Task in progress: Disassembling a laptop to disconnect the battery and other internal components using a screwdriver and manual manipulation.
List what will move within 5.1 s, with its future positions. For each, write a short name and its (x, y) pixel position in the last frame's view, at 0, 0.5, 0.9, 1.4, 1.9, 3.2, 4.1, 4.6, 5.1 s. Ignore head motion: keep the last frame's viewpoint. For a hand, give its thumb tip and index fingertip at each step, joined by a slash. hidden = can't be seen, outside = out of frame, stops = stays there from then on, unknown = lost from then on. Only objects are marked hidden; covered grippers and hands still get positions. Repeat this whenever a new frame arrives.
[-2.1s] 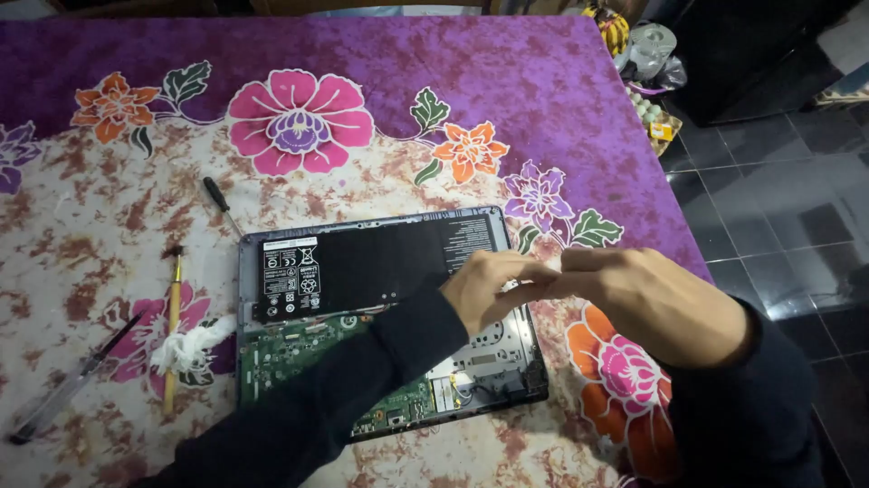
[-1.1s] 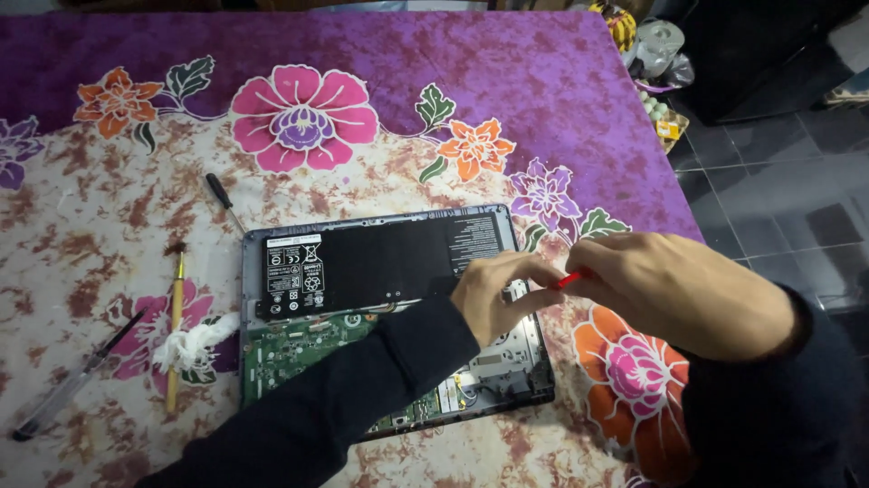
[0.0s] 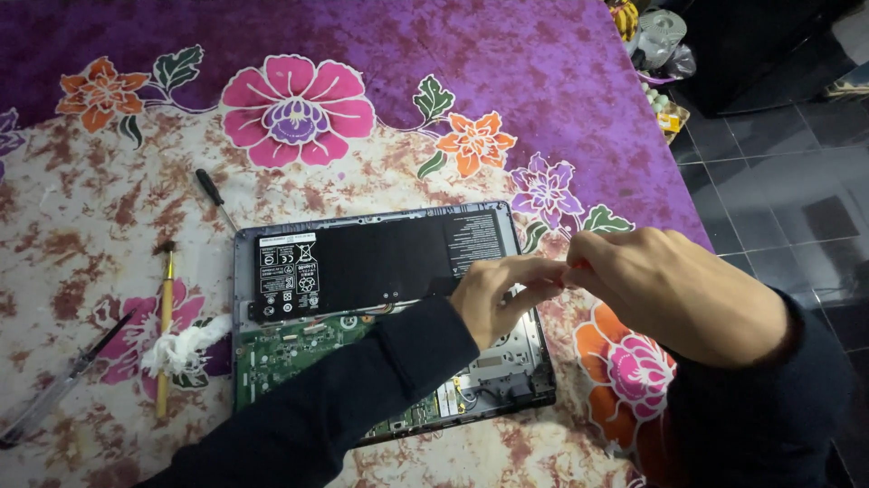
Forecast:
red-handled screwdriver: (568, 275) (564, 274) (563, 273) (568, 277) (569, 270) (563, 274) (583, 256) (562, 251) (542, 254)
left hand: (556, 290)/(566, 269) (556, 283)/(570, 259) (555, 286)/(570, 258) (552, 286)/(568, 271) (561, 291)/(559, 276) (554, 284)/(563, 263) (540, 259)/(540, 259) (538, 256)/(542, 247) (502, 242)/(520, 219)
right hand: (571, 275)/(604, 283) (568, 259)/(604, 271) (575, 252)/(608, 268) (568, 278)/(579, 288) (557, 289)/(571, 269) (576, 272)/(572, 273) (611, 257)/(617, 249) (577, 254)/(592, 250) (548, 250)/(564, 249)

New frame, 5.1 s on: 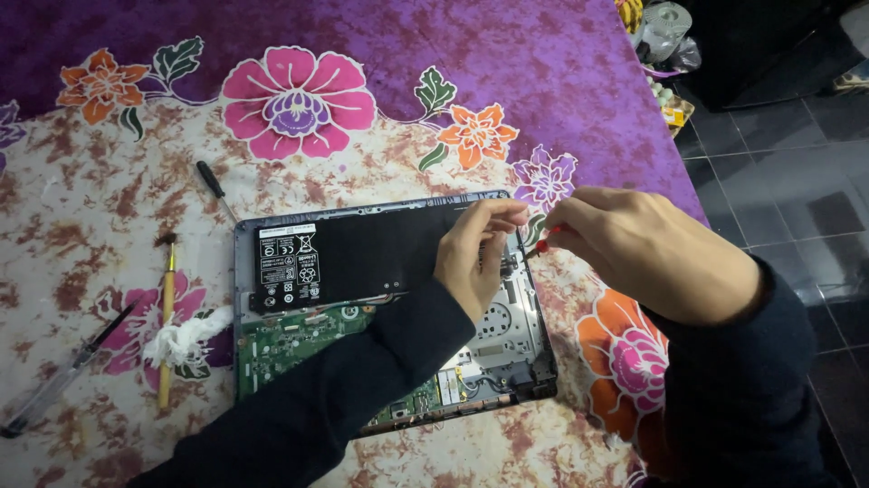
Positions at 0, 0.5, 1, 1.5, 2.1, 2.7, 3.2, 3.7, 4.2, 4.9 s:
left hand: (504, 231)/(522, 209) (500, 233)/(521, 208) (507, 253)/(540, 238) (539, 252)/(541, 241) (548, 258)/(542, 245) (542, 248)/(541, 242) (554, 255)/(541, 247) (541, 247)/(540, 245) (552, 257)/(544, 246) (548, 252)/(539, 246)
right hand: (550, 240)/(567, 239) (544, 244)/(558, 240) (546, 239)/(569, 241) (547, 259)/(540, 255) (542, 250)/(557, 245) (581, 232)/(553, 252) (540, 243)/(573, 239) (564, 237)/(554, 248) (538, 250)/(570, 240) (540, 251)/(564, 245)

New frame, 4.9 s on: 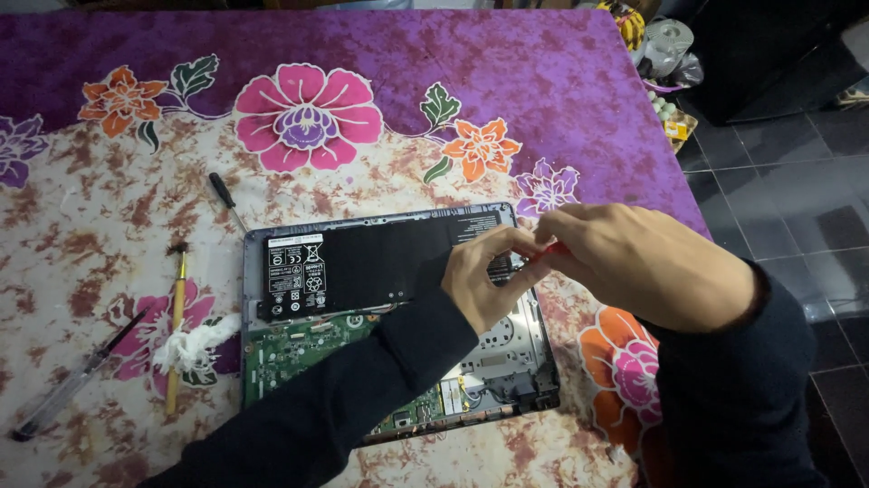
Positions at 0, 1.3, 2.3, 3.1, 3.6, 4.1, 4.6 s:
red-handled screwdriver: (547, 252) (557, 234) (524, 226) (383, 266) (236, 292) (240, 293) (227, 289)
left hand: (549, 264)/(540, 258) (531, 246)/(524, 214) (478, 240)/(470, 205) (244, 301)/(263, 273) (230, 306)/(232, 278) (238, 303)/(249, 279) (228, 298)/(250, 281)
right hand: (541, 263)/(565, 257) (583, 230)/(580, 231) (532, 223)/(529, 216) (383, 259)/(376, 243) (234, 287)/(233, 269) (242, 288)/(236, 270) (217, 299)/(206, 286)

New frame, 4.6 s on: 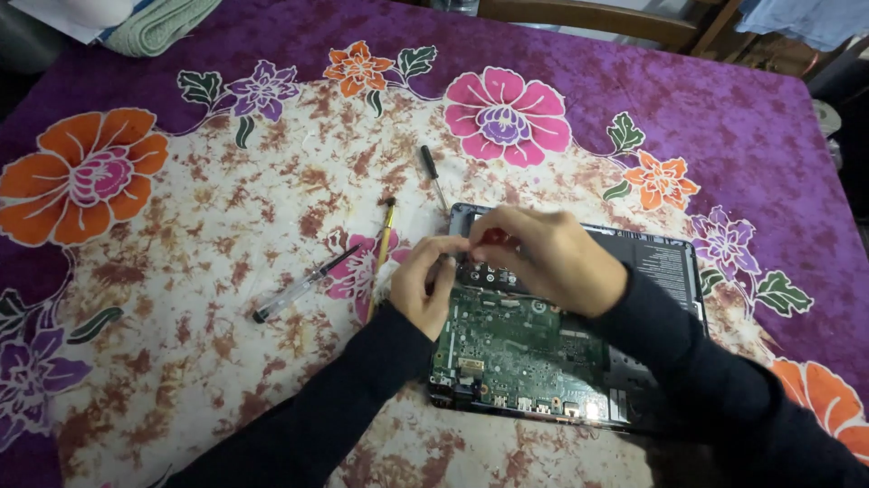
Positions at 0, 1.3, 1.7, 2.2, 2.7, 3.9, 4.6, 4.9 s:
red-handled screwdriver: (486, 243) (479, 261) (482, 254) (488, 245) stops
left hand: (444, 253)/(468, 243) (486, 263)/(485, 247) (479, 258)/(484, 242) (485, 265)/(479, 252) (479, 260)/(485, 247) (483, 266)/(483, 250) stops
right hand: (474, 249)/(470, 235) (488, 249)/(478, 257) (490, 241)/(476, 252) (467, 250)/(479, 235) (511, 240)/(481, 250) (472, 251)/(490, 248) (476, 253)/(487, 249) (484, 251)/(484, 242)

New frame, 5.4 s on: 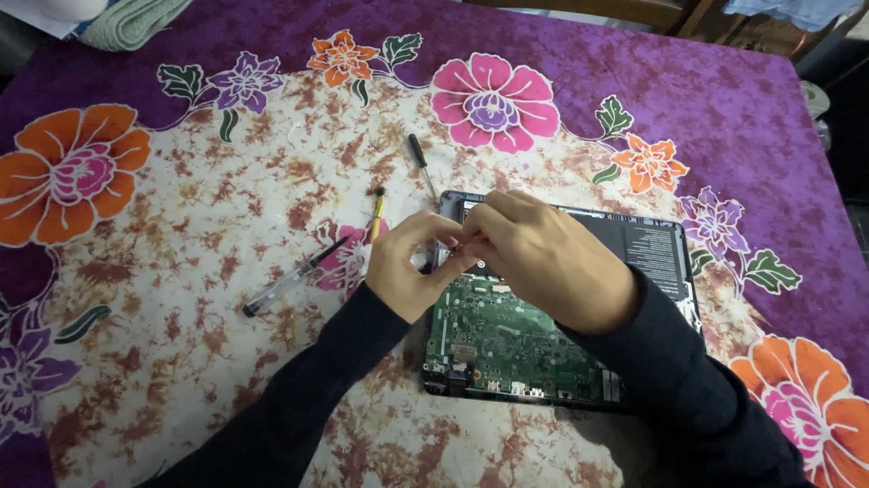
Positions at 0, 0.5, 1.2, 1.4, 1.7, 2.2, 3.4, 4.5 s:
red-handled screwdriver: (471, 240) (474, 241) (477, 232) (486, 223) (490, 220) (481, 230) (568, 231) (557, 256)
left hand: (479, 254)/(467, 242) (470, 248)/(474, 237) (454, 239)/(468, 223) (461, 246)/(464, 238) (462, 242)/(457, 230) (463, 241)/(456, 209) (474, 262)/(477, 256) (497, 280)/(488, 282)
right hand: (464, 242)/(485, 247) (477, 228)/(474, 239) (483, 226)/(489, 226) (494, 217)/(503, 213) (503, 213)/(507, 210) (487, 223)/(498, 226) (589, 220)/(594, 224) (565, 262)/(579, 249)

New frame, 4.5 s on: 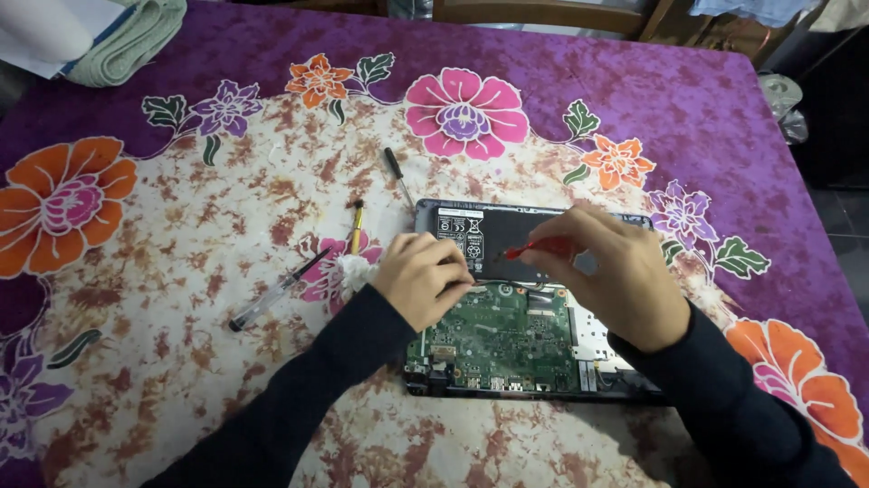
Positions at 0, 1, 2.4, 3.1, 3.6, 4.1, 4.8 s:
red-handled screwdriver: (517, 252) (520, 248) (488, 261) (486, 262) (486, 261) (502, 248) (581, 266)
left hand: (471, 281)/(464, 284) (467, 277)/(459, 278) (458, 270)/(460, 280) (446, 282)/(461, 279) (448, 284)/(462, 277) (462, 283)/(464, 276) (477, 272)/(477, 286)
right hand: (526, 258)/(537, 244) (542, 267)/(528, 264) (485, 277)/(493, 279) (493, 278)/(494, 280) (494, 275)/(495, 281) (505, 267)/(500, 262) (565, 275)/(562, 271)

